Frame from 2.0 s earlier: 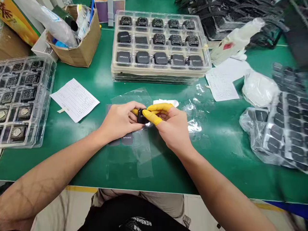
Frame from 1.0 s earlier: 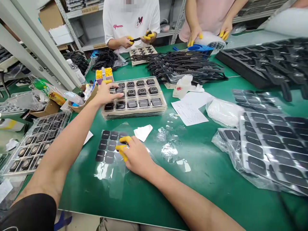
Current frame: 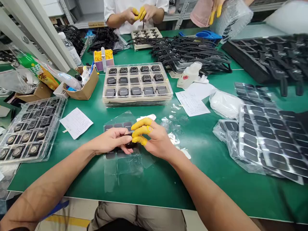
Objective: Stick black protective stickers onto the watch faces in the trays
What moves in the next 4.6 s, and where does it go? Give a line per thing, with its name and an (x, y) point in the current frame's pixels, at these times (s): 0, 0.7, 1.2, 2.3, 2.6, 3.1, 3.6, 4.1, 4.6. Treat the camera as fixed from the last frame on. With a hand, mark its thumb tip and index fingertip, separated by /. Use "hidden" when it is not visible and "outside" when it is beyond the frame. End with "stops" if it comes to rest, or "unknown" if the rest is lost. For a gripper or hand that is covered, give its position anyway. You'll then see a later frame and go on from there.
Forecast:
black square watch body: (130, 141) (118, 136) (121, 127) (116, 124) (116, 123) (115, 123) (115, 124) (102, 111) (128, 137)
small white wiping cloth: (147, 118) (118, 133) (149, 121) stops
clear sheet of black stickers: (119, 154) (119, 154) (119, 154) (118, 146) (119, 143) (115, 147) (114, 144) (116, 146) (116, 156)
black protective sticker with logo: hidden hidden hidden hidden hidden hidden (115, 147) (127, 147) (136, 138)
left hand: (136, 138)/(129, 143) (129, 143)/(128, 129) (127, 135)/(123, 124) (123, 129)/(121, 121) (123, 129)/(121, 120) (122, 127)/(120, 119) (121, 128)/(119, 122) (115, 122)/(110, 109) (130, 146)/(132, 132)
right hand: (136, 133)/(136, 137) (127, 131)/(127, 132) (131, 137)/(131, 130) (123, 141)/(121, 140) (129, 144)/(127, 144) (121, 148)/(119, 140) (120, 142)/(119, 145) (127, 142)/(127, 143) (135, 133)/(140, 133)

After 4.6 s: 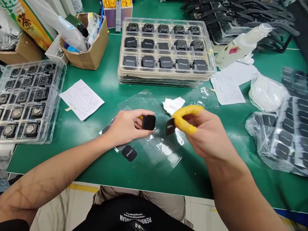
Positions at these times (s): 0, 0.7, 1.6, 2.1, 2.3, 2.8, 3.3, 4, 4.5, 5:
black square watch body: (149, 123) (151, 126) (151, 125) (150, 124) (151, 124) (134, 93) (148, 70) (164, 44) stops
black square watch body: (180, 45) (180, 45) (180, 45) (180, 45) (180, 45) (180, 45) (180, 45) (146, 126) (135, 110) (140, 118)
small white wiping cloth: (173, 105) (173, 105) (173, 105) (173, 105) (173, 105) (173, 105) (173, 105) (173, 105) (171, 104) (150, 117)
clear sheet of black stickers: (132, 142) (132, 142) (132, 142) (132, 142) (132, 142) (128, 138) (132, 139) stops
black protective sticker with logo: (170, 126) (152, 125) (152, 125) (150, 124) (151, 123) (134, 92) (148, 69) (164, 43) stops
left hand: (152, 133)/(154, 117) (153, 135)/(157, 119) (152, 135)/(156, 120) (153, 135)/(155, 119) (152, 136)/(154, 120) (160, 103)/(147, 85) (179, 44)/(180, 33) (180, 139)/(163, 133) (154, 125)/(140, 105) (149, 129)/(142, 113)
right hand: (174, 119)/(176, 119) (153, 120)/(156, 120) (153, 121)/(157, 119) (151, 122)/(158, 114) (147, 126)/(158, 108) (141, 140)/(136, 129) (138, 144)/(133, 129) (165, 127)/(161, 131) (182, 102)/(183, 98) (154, 113)/(155, 117)

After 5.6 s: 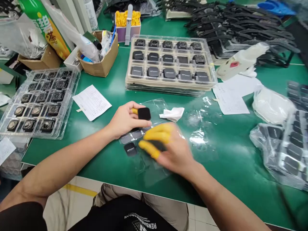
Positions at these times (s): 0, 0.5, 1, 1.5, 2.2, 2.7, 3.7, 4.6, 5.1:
black square watch body: (144, 114) (145, 112) (149, 124) (149, 126) (149, 125) (147, 125) hidden (184, 58) (184, 58)
black square watch body: (199, 59) (199, 59) (199, 59) (199, 59) (199, 59) (199, 59) hidden (149, 114) (150, 119)
small white wiping cloth: (172, 114) (172, 114) (172, 114) (172, 114) (172, 114) (172, 114) (172, 114) (172, 114) (156, 114)
clear sheet of black stickers: (135, 140) (133, 137) (143, 141) (143, 141) (143, 141) (143, 141) (134, 129) (146, 136) (146, 136)
black protective sticker with logo: hidden hidden (152, 125) (150, 125) (149, 125) (148, 125) hidden (184, 58) (184, 58)
left hand: (153, 129)/(144, 112) (150, 122)/(143, 110) (153, 135)/(152, 120) (152, 135)/(151, 120) (154, 135)/(151, 120) (154, 138)/(150, 122) (210, 53)/(210, 52) (160, 123)/(150, 109) (156, 132)/(151, 116)
right hand: (149, 136)/(149, 131) (138, 142)/(133, 149) (152, 125)/(158, 121) (150, 124)/(156, 122) (150, 122)/(156, 120) (152, 116)/(156, 113) (142, 130)/(140, 129) (192, 107)/(197, 100) (155, 118)/(156, 120)

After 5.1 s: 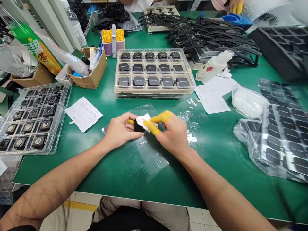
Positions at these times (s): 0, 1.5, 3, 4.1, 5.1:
black square watch body: (139, 126) (131, 114) (141, 128) (178, 66) (178, 66)
black square watch body: (175, 55) (175, 55) (175, 55) (175, 55) (138, 133)
small white wiping cloth: (143, 121) (160, 114) stops
clear sheet of black stickers: (135, 142) (124, 137) (130, 150) (124, 136) (125, 146)
black protective sticker with logo: hidden hidden (141, 128) (178, 66) (178, 66)
left hand: (145, 137)/(140, 122) (136, 124)/(132, 112) (143, 137)/(142, 123) (187, 56)/(180, 49) (157, 136)/(142, 135)
right hand: (143, 124)/(144, 126) (135, 130)/(135, 126) (139, 126)/(146, 122) (130, 139)/(131, 136) (145, 139)/(142, 136)

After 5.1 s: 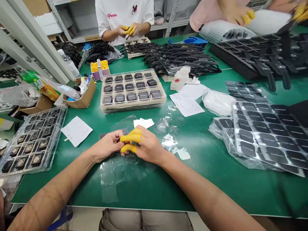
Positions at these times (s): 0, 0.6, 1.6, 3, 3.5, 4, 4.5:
black square watch body: (123, 142) (123, 132) (120, 124) (116, 126) (100, 115) (125, 134) (131, 140)
small white wiping cloth: (143, 123) (140, 125) (123, 125) stops
clear sheet of black stickers: (113, 160) (113, 160) (113, 160) (111, 147) (120, 146) (124, 154) (124, 154)
black protective sticker with logo: hidden hidden hidden hidden (123, 147) (130, 144) (123, 139)
left hand: (129, 142)/(123, 143) (127, 141)/(122, 127) (118, 131)/(114, 123) (118, 132)/(111, 125) (109, 123)/(100, 115) (126, 140)/(121, 128) (131, 147)/(128, 133)
right hand: (122, 146)/(121, 144) (146, 122)/(147, 121) (118, 148)/(117, 140) (120, 141)/(115, 147) (124, 141)/(124, 143) (129, 138)/(135, 138) (121, 136)/(128, 135)

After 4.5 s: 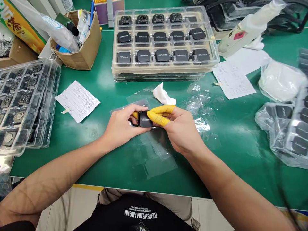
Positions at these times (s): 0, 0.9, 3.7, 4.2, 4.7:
black square watch body: (145, 119) (145, 120) hidden (196, 8) (196, 8)
black square watch body: (176, 18) (176, 18) (152, 112) (139, 108) (143, 110)
small white wiping cloth: (164, 94) (164, 94) (164, 94) (163, 93) (176, 111)
black protective sticker with logo: (146, 119) (145, 120) hidden (196, 8) (196, 8)
left hand: (152, 130)/(148, 111) (151, 130)/(148, 112) (159, 121)/(153, 115) (155, 117)/(141, 101) (156, 120)/(147, 106)

